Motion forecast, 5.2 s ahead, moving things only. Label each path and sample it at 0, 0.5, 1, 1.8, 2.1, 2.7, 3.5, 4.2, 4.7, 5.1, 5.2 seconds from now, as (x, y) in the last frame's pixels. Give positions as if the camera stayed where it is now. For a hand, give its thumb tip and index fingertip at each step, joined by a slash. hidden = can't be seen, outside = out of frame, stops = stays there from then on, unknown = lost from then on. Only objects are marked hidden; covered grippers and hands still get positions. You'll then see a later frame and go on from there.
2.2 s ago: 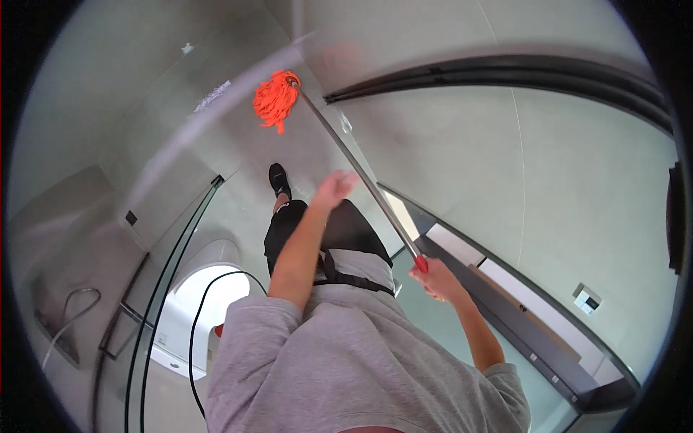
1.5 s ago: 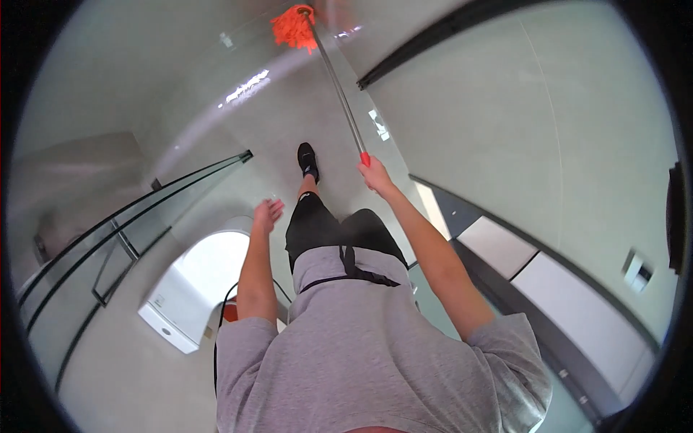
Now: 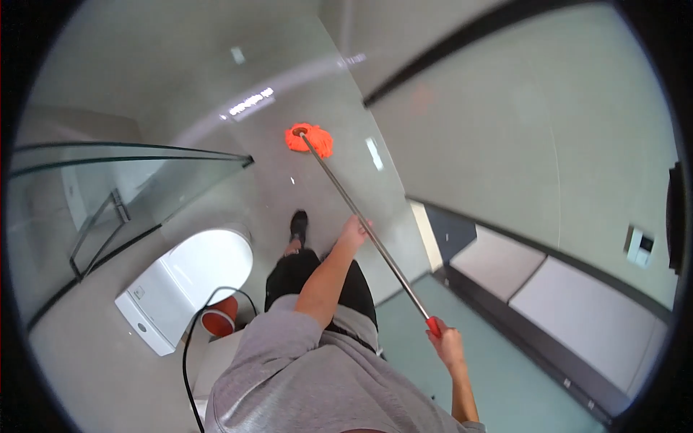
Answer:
orange mop with metal handle: (346, 197) (261, 98) (300, 142) (394, 303) (391, 317) (378, 202) (367, 139) (404, 296) (397, 251) (335, 152) (288, 120)
left hand: (356, 217)/(359, 217) (253, 214)/(260, 208) (295, 247)/(301, 249) (381, 294)/(374, 297) (375, 319)/(373, 322) (351, 206)/(355, 206) (293, 232)/(300, 232) (391, 292)/(390, 296) (386, 251)/(385, 257) (323, 173)/(330, 173) (287, 180)/(293, 178)
right hand: (428, 331)/(433, 319) (311, 180)/(317, 173) (351, 253)/(352, 244) (421, 416)/(428, 405) (401, 430)/(410, 421) (418, 327)/(427, 312) (389, 238)/(394, 232) (432, 406)/(437, 399) (454, 367)/(461, 365) (420, 240)/(433, 241) (353, 189)/(365, 188)

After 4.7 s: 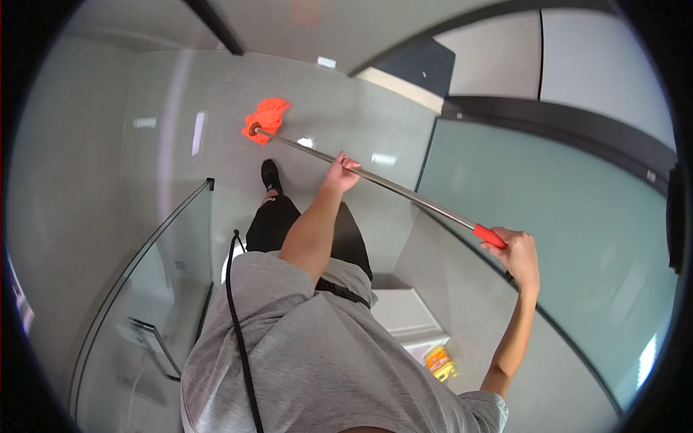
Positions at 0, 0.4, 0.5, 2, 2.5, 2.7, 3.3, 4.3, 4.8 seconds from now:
orange mop with metal handle: (326, 157) (164, 173) (131, 192) (437, 194) (396, 174) (359, 169) (151, 156) (145, 102) (134, 122)
left hand: (342, 153)/(343, 161) (224, 156)/(227, 150) (211, 190)/(214, 182) (453, 220)/(452, 228) (440, 206)/(440, 212) (418, 199)/(418, 206) (189, 141)/(198, 132) (193, 79)/(215, 88) (167, 72)/(173, 69)
right hand: (487, 246)/(496, 237) (273, 162)/(285, 147) (197, 180)/(203, 167) (511, 301)/(519, 299) (509, 300)/(519, 297) (497, 294)/(506, 292) (205, 140)/(225, 128) (265, 12)/(282, 3) outside

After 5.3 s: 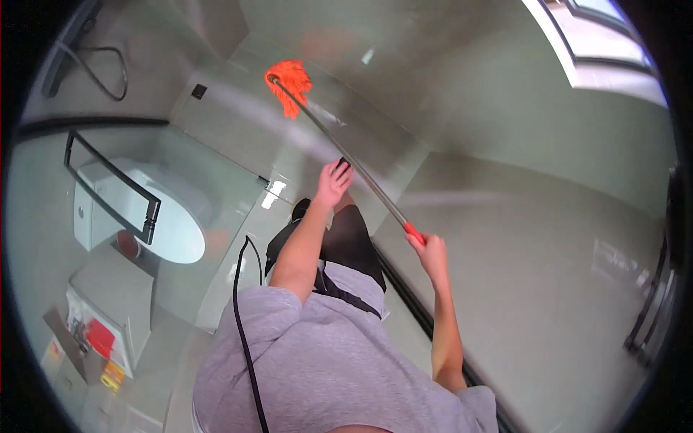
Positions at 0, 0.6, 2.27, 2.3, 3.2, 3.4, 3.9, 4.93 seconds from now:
orange mop with metal handle: (324, 131) (288, 55) (331, 235) (328, 233) (249, 98) (248, 85) (238, 84) (297, 112)
left hand: (329, 164)/(339, 163) (284, 170)/(290, 169) (350, 244)/(347, 249) (347, 239)/(344, 244) (283, 272)/(290, 271) (308, 288)/(310, 284) (315, 280)/(311, 282) (328, 274)/(329, 264)
right hand: (408, 235)/(418, 238) (350, 146)/(356, 155) (403, 348)/(412, 338) (402, 343)/(411, 333) (327, 169)/(339, 167) (322, 147)/(332, 146) (332, 141)/(338, 144) (425, 211)/(432, 216)

